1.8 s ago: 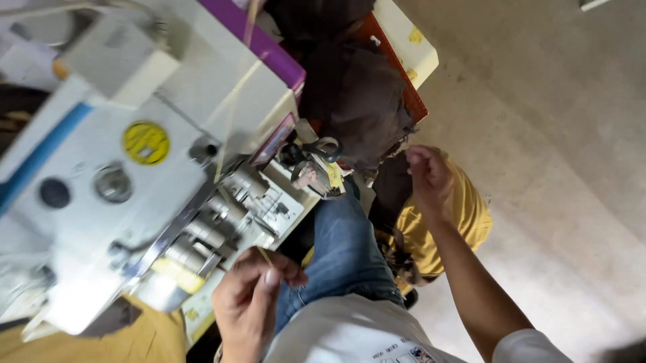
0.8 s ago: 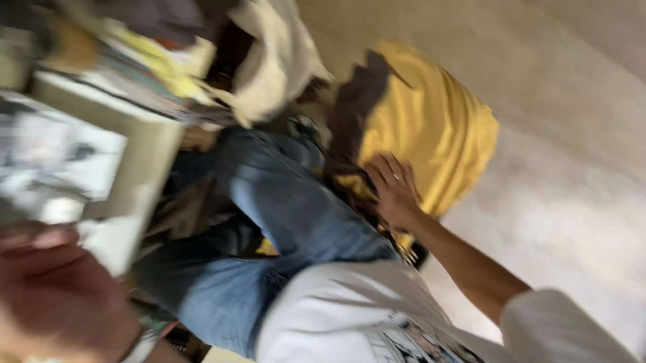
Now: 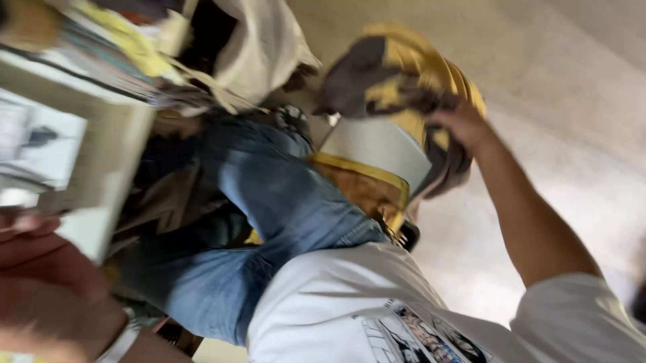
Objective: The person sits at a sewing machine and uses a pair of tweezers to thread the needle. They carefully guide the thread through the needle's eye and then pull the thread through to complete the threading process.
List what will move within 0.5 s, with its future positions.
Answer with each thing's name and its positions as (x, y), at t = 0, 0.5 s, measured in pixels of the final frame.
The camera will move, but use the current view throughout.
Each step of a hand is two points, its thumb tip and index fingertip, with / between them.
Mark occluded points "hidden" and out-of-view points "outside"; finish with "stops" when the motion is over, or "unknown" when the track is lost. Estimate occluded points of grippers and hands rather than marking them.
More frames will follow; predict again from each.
left hand: outside/(21, 218) (10, 235)/(48, 208)

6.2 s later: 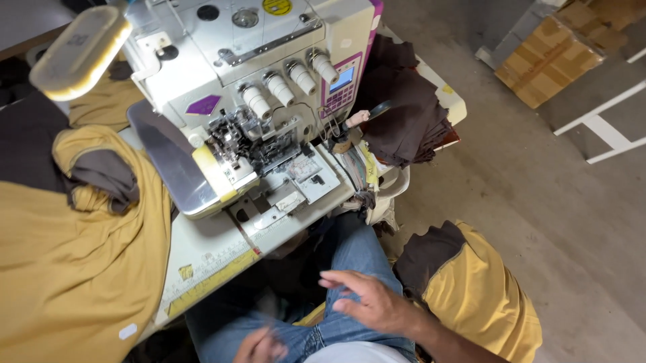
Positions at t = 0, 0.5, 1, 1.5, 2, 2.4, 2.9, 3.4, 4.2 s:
curved metal tweezers: hidden (398, 185) (345, 175) (329, 158) (348, 151) outside (337, 42) (329, 30) (335, 34)
left hand: (269, 338)/(272, 328) (297, 269)/(301, 255) (217, 235)/(219, 233) stops
right hand: (333, 304)/(323, 272) (406, 202)/(394, 177) (344, 180)/(345, 166) (329, 163)/(330, 154) (350, 161)/(343, 156) (430, 18)/(420, 18) (341, 49)/(339, 52) (335, 30)/(335, 37) (341, 33)/(338, 48)

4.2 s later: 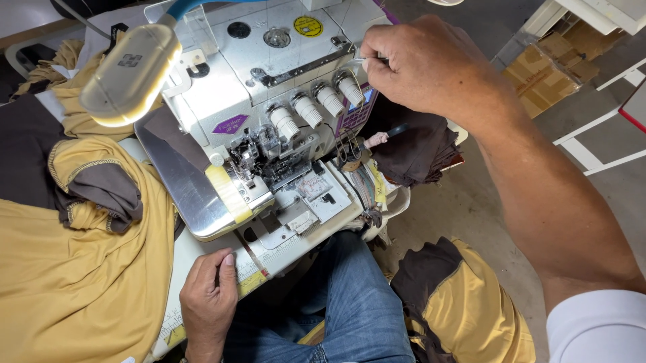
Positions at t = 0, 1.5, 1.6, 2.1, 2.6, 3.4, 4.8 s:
curved metal tweezers: (369, 58) (368, 54) (373, 52) (366, 52) (364, 53) (371, 72) (386, 141)
left hand: (230, 259)/(231, 252) (229, 260)/(231, 253) (229, 260)/(231, 253) (229, 260)/(230, 253) (230, 260)/(231, 253) (230, 261)/(232, 255) (348, 156)/(371, 120)
right hand: (377, 58)/(370, 72) (382, 54)/(375, 74) (384, 52)/(380, 74) (385, 51)/(379, 72) (381, 51)/(381, 74) (382, 75)/(387, 80) (393, 148)/(399, 154)

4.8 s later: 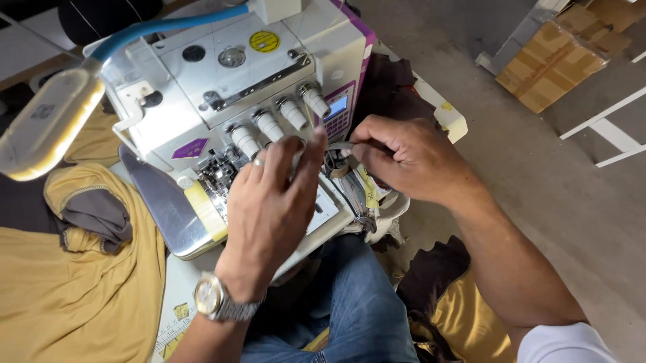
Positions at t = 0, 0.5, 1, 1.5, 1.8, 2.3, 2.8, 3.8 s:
curved metal tweezers: (345, 146) (337, 84) (352, 112) (356, 129) (372, 106) (373, 105) (349, 75) (336, 83)
yellow thread: (312, 119) (303, 115) (309, 124) (338, 165) (338, 162) (346, 127) (317, 69) (313, 67)
left hand: (305, 165)/(318, 128) (295, 149)/(309, 140) (305, 158)/(319, 153) (383, 214)/(388, 202) (369, 197)/(376, 189) (337, 158)/(364, 141) (296, 73)/(293, 88) (284, 95)/(293, 91)
right hand: (352, 153)/(360, 158) (341, 90)/(345, 85) (364, 107)/(362, 120) (346, 147)/(331, 143) (359, 115)/(346, 120) (350, 117)/(359, 134) (327, 84)/(336, 100) (321, 89)/(325, 102)

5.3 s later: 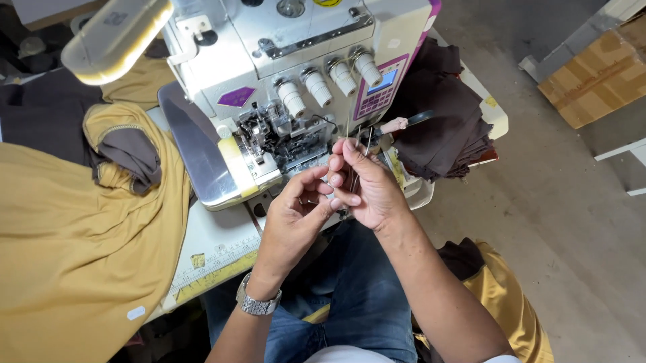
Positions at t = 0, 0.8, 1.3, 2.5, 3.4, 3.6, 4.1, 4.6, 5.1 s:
curved metal tweezers: (361, 161) (356, 162) (360, 178) (332, 176) (374, 107) (372, 104) (370, 104) stops
yellow thread: (347, 131) (343, 131) (342, 170) (316, 171) hidden hidden hidden hidden hidden
left hand: (339, 201)/(325, 165) (338, 173)/(328, 158) (319, 172)/(319, 174) (304, 169)/(306, 168) (271, 166)/(272, 173) stops
right hand: (347, 142)/(336, 148) (337, 136)/(331, 147) (351, 140)/(340, 142) (337, 182)/(328, 180) (370, 115)/(368, 112) (366, 111)/(366, 109) (370, 106)/(364, 110) (368, 107)/(359, 115) (361, 109)/(360, 106)

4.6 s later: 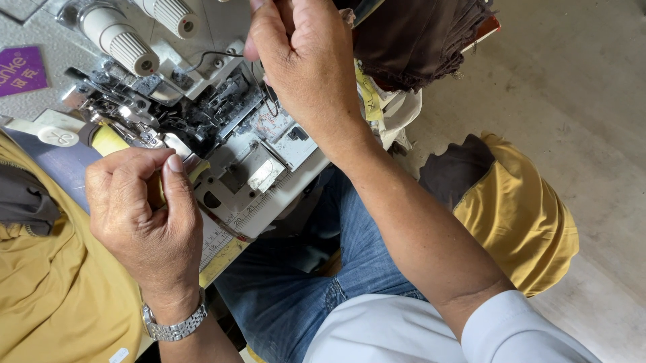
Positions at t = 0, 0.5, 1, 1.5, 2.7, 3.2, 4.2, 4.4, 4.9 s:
curved metal tweezers: outside outside (300, 64) (318, 20) (305, 9) (278, 25) outside outside (276, 32)
yellow thread: hidden hidden (270, 109) (272, 82) (260, 9) hidden hidden hidden hidden
left hand: (167, 153)/(173, 161) (169, 152)/(173, 161) (167, 156)/(171, 164) (283, 125)/(276, 101) (293, 73)/(269, 21) (248, 58)/(216, 5) (257, 54)/(232, 8) (257, 53)/(234, 4) (267, 86)/(238, 39)
right hand: (264, 4)/(256, 24) (252, 11)/(251, 7) (309, 80)/(292, 40) (335, 33)/outside (317, 14)/(312, 16) (285, 50)/(284, 39) (268, 14)/(269, 1) (271, 20)/(272, 6) (291, 53)/(285, 48)

